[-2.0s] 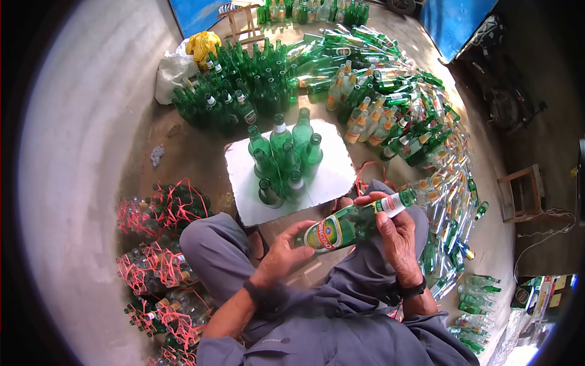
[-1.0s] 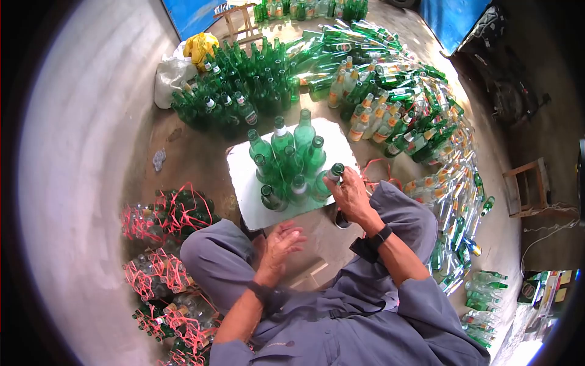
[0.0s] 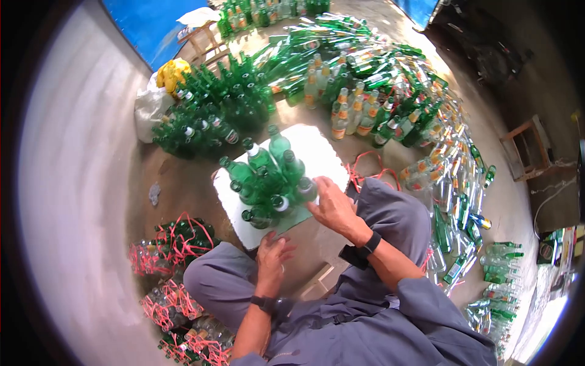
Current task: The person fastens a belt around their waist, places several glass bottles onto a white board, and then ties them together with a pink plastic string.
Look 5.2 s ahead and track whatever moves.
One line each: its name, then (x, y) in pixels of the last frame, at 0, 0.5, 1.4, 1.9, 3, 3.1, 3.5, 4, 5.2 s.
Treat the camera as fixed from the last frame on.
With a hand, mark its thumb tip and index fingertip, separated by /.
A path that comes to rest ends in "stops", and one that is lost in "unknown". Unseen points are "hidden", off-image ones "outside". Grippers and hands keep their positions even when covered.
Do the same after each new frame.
pink plastic string: (368, 168) (368, 168) (382, 172) (377, 170) (429, 178) (418, 181) (400, 196) (403, 177) (339, 302)
left hand: (282, 240)/(275, 231) (295, 247)/(296, 245) (302, 248)/(303, 249) (309, 247)/(309, 248) (341, 238)/(344, 229) (353, 231)/(356, 219) (384, 207)/(376, 178) (344, 226)/(344, 226) (331, 267)/(328, 259)
right hand: (310, 203)/(315, 179) (416, 178)/(417, 175) (359, 199)/(359, 193) (358, 196)/(355, 186) (427, 161)/(417, 155) (415, 163)/(404, 155) (408, 181)/(392, 175) (442, 132)/(433, 121) (336, 290)/(322, 264)

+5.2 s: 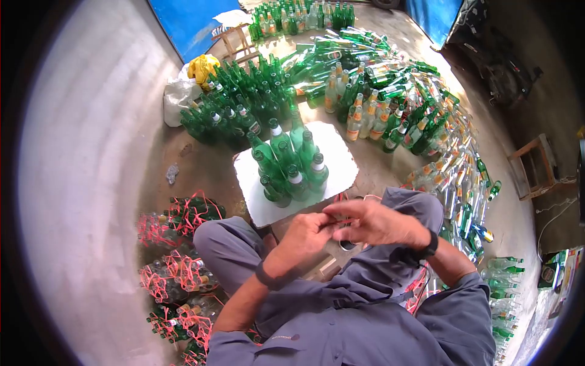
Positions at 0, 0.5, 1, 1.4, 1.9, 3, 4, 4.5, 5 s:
pink plastic string: (340, 220) (334, 195) (328, 185) (315, 214) (313, 207) (288, 177) (309, 114) (314, 133) (318, 144)
left hand: (335, 227)/(333, 221) (301, 223)/(301, 223) (309, 212)/(310, 210) (306, 221)/(307, 218) (296, 219)/(296, 217) (245, 190)/(247, 193) (242, 151)/(246, 156) (252, 176)/(257, 177) (257, 194)/(261, 197)
right hand: (337, 238)/(327, 213) (374, 170)/(378, 172) (360, 181)/(354, 161) (327, 215)/(323, 211) (362, 185)/(359, 174) (338, 169)/(341, 170) (313, 115)/(312, 123) (317, 134)/(318, 139) (319, 147)/(322, 152)

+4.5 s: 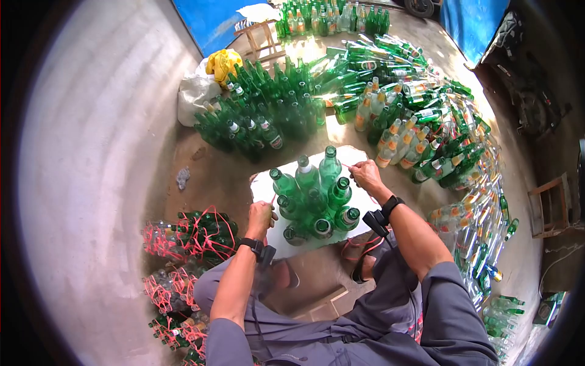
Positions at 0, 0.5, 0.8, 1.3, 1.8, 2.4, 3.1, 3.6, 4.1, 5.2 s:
pink plastic string: (346, 167) (348, 179) (354, 201) (308, 271) (308, 267) (329, 254) (323, 253) (323, 252) (321, 251) (310, 248)
left hand: (271, 207)/(276, 209) (275, 226)/(278, 230) (286, 241)/(290, 243) (297, 254)/(301, 258) (300, 258)/(302, 260) (304, 258)/(309, 263) (309, 256)/(312, 259) (310, 258)/(312, 261) (303, 259)/(306, 262) (298, 253)/(302, 253)
right hand: (349, 168)/(349, 173) (349, 182)/(352, 187) (351, 190)/(353, 195) (356, 215)/(359, 222) (348, 252)/(352, 256) (313, 287)/(312, 286) (299, 272)/(300, 283) (312, 262)/(305, 268) (309, 258)/(309, 261) (309, 241)/(306, 245)

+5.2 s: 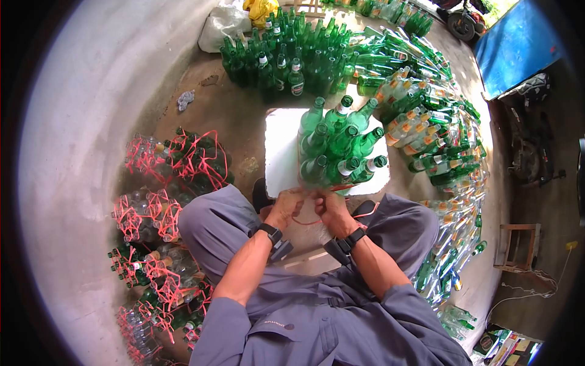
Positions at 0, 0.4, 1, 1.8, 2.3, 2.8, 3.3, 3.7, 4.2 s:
pink plastic string: (320, 191) (318, 191) (318, 192) (311, 193) (306, 193) (305, 195) (307, 193) (305, 195) (308, 191)
left hand: (308, 193)/(310, 194) (306, 194)/(308, 196) (305, 193)/(306, 199) (294, 185)/(296, 180) (289, 168)/(287, 167) (285, 166)/(283, 164) (284, 176)/(280, 173) (284, 177)/(279, 176) (286, 179)/(287, 178)
right hand: (320, 184)/(315, 188) (313, 192)/(312, 192) (312, 199)/(309, 192) (306, 202)/(301, 200) (315, 193)/(313, 196) (318, 198)/(314, 192) (317, 196)/(315, 192) (320, 201)/(314, 194) (319, 193)/(316, 193)

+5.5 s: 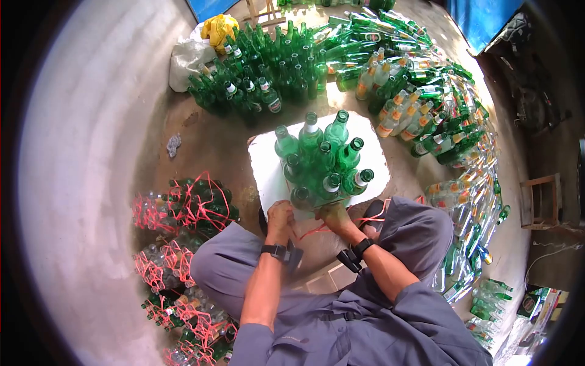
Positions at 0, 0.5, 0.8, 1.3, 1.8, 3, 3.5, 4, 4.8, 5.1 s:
left hand: (290, 206)/(289, 202) (290, 203)/(289, 198) (291, 208)/(292, 204) (297, 215)/(300, 216) (303, 219)/(306, 221) (298, 223)/(301, 216) (301, 223)/(303, 220) (300, 222)/(304, 214) (296, 218)/(299, 214) (299, 218)/(298, 211)
right hand: (319, 213)/(317, 216) (316, 216)/(317, 220) (317, 215)/(318, 221) (308, 225)/(307, 227) (298, 237)/(297, 237) (302, 223)/(301, 227) (302, 223)/(303, 226) (303, 218)/(307, 219) stops

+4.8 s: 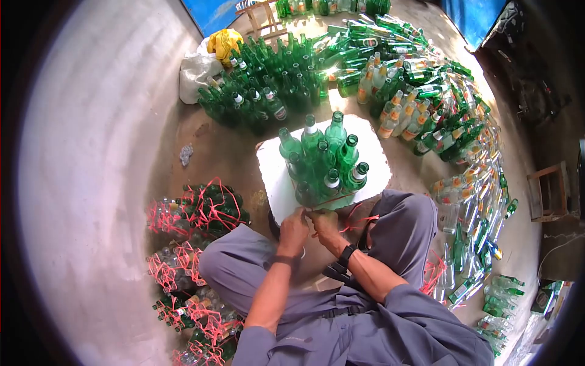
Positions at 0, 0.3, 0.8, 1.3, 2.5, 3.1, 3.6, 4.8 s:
left hand: (302, 214)/(304, 211) (304, 214)/(303, 209) (304, 212)/(303, 209) (304, 212)/(306, 210) (294, 199)/(297, 199) (294, 200)/(295, 199) (295, 208)/(296, 204) (306, 209)/(305, 208)
right hand: (307, 211)/(309, 216) (306, 210)/(309, 213) (309, 211)/(309, 213) (310, 213)/(312, 215) (319, 216)/(318, 223) (316, 216)/(320, 225) (316, 219)/(316, 232) (312, 231)/(312, 237)

